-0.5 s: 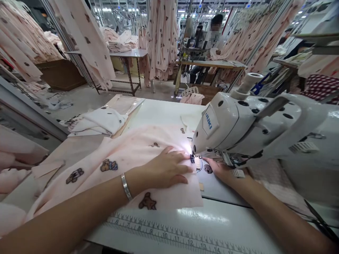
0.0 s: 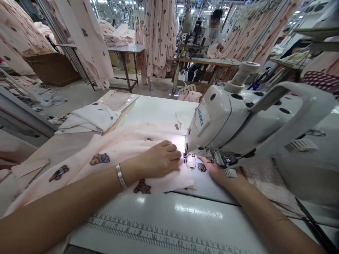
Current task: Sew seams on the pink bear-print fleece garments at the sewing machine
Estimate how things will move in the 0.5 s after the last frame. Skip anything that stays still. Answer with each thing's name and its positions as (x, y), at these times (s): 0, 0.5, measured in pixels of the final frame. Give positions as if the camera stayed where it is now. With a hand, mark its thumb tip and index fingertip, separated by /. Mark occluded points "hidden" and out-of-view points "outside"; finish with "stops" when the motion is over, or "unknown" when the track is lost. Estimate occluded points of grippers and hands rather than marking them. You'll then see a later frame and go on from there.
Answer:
pink bear-print fleece garment: (117, 155) (122, 212)

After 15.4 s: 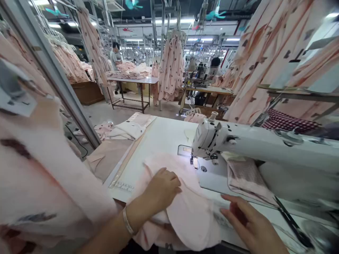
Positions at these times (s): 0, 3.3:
pink bear-print fleece garment: (177, 205) (165, 188)
left hand: (181, 191)/(181, 190) (202, 201)/(197, 183)
right hand: (219, 207)/(218, 195) (221, 228)/(213, 221)

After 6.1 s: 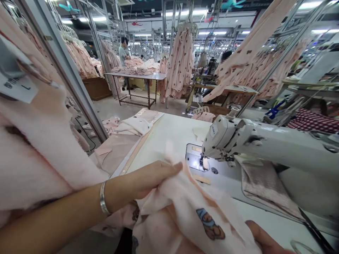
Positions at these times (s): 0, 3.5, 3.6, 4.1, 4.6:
pink bear-print fleece garment: (185, 215) (176, 205) (176, 205) (181, 202) (172, 184)
left hand: (185, 162)/(187, 185) (203, 179)/(198, 174) (208, 190)/(203, 173) (211, 189)/(207, 170) (230, 224)/(225, 204)

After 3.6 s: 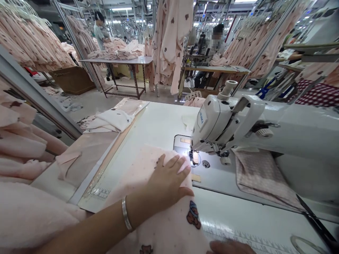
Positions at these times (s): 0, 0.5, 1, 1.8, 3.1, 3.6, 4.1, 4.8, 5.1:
pink bear-print fleece garment: (159, 215) (165, 210) (151, 192) (148, 173) (155, 210) hidden (153, 197) (142, 201) (143, 199)
left hand: (196, 192)/(192, 169) (200, 189)/(196, 164) (223, 240)/(216, 211) (198, 214)/(200, 184) (184, 153)/(183, 160) unknown

